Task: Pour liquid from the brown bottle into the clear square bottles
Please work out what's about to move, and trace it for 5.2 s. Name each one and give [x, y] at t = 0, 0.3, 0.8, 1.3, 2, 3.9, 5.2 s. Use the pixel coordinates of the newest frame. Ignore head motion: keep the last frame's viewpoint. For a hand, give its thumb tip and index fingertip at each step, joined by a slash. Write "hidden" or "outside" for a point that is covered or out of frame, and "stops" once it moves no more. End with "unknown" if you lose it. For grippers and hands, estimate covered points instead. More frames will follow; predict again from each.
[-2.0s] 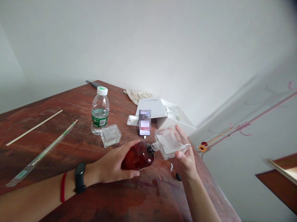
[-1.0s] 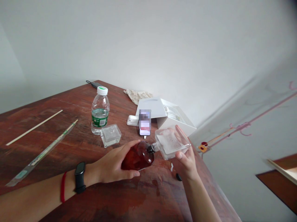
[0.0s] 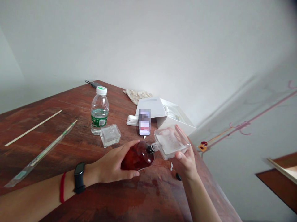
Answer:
clear square glass bottle: [171, 142] [170, 143] [171, 142] [171, 143] [172, 144] [168, 141] [164, 141]
right hand: [177, 151]/[172, 129] [177, 152]/[172, 129] [177, 151]/[173, 129] [176, 152]/[172, 129] [177, 154]/[173, 130] [172, 152]/[169, 127] [168, 150]/[167, 124]

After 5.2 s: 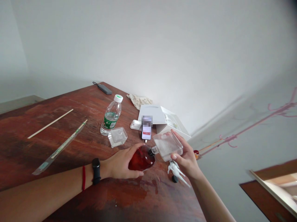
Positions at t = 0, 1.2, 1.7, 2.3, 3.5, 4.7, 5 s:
clear square glass bottle: [168, 146] [165, 144] [164, 143] [163, 143] [162, 143] [166, 147] [164, 153]
right hand: [171, 154]/[170, 132] [167, 153]/[167, 130] [166, 153]/[166, 129] [165, 155]/[164, 128] [165, 156]/[162, 128] [167, 156]/[172, 134] [168, 154]/[168, 147]

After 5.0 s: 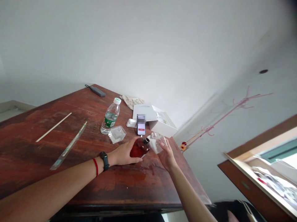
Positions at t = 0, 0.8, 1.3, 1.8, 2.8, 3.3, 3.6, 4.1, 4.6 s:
clear square glass bottle: [157, 142] [153, 138] stops
clear square glass bottle: [117, 134] [117, 134] [117, 134] [117, 134] [117, 134] [117, 134] [116, 135] [128, 130] [155, 129]
left hand: [142, 161]/[142, 138] [141, 161]/[141, 138] [141, 160]/[140, 138] [142, 160]/[141, 139] [135, 135]/[136, 130] [132, 132]/[134, 126] [120, 140]/[124, 128] [132, 137]/[134, 126] [161, 133]/[163, 119]
right hand: [160, 143]/[160, 138] [149, 142]/[157, 137] [150, 142]/[160, 133] [161, 136]/[163, 136] [162, 136]/[162, 146] [166, 135]/[164, 145] [176, 138]/[163, 144] [163, 137]/[160, 146] [161, 138]/[160, 131]

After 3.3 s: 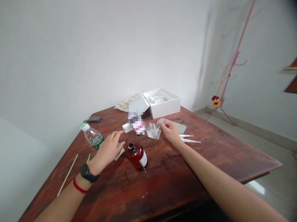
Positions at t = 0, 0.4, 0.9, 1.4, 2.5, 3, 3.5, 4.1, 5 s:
clear square glass bottle: [119, 154] [116, 151] [122, 140] [141, 123] [153, 123] [151, 125] [153, 126] [152, 128] [151, 129]
left hand: [123, 142]/[124, 133] [119, 154]/[119, 140] [125, 146]/[125, 133] [145, 126]/[145, 106] [121, 125]/[131, 125] [120, 145]/[132, 140] [121, 146]/[133, 142] [126, 146]/[138, 148] [122, 148]/[139, 146]
right hand: [158, 121]/[164, 131] [170, 116]/[163, 130] [155, 125]/[159, 135] [151, 129]/[152, 120] [154, 129]/[151, 121] [154, 132]/[149, 125] [156, 130]/[151, 126] [156, 130]/[151, 129] [155, 130]/[149, 131]

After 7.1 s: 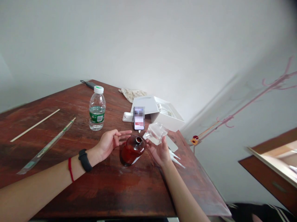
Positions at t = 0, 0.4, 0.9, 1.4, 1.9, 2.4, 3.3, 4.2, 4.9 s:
left hand: [121, 136]/[116, 144] [123, 128]/[120, 137] [125, 126]/[121, 133] [126, 127]/[125, 133] [126, 128]/[123, 136] [129, 132]/[124, 135] [128, 133]/[124, 136] stops

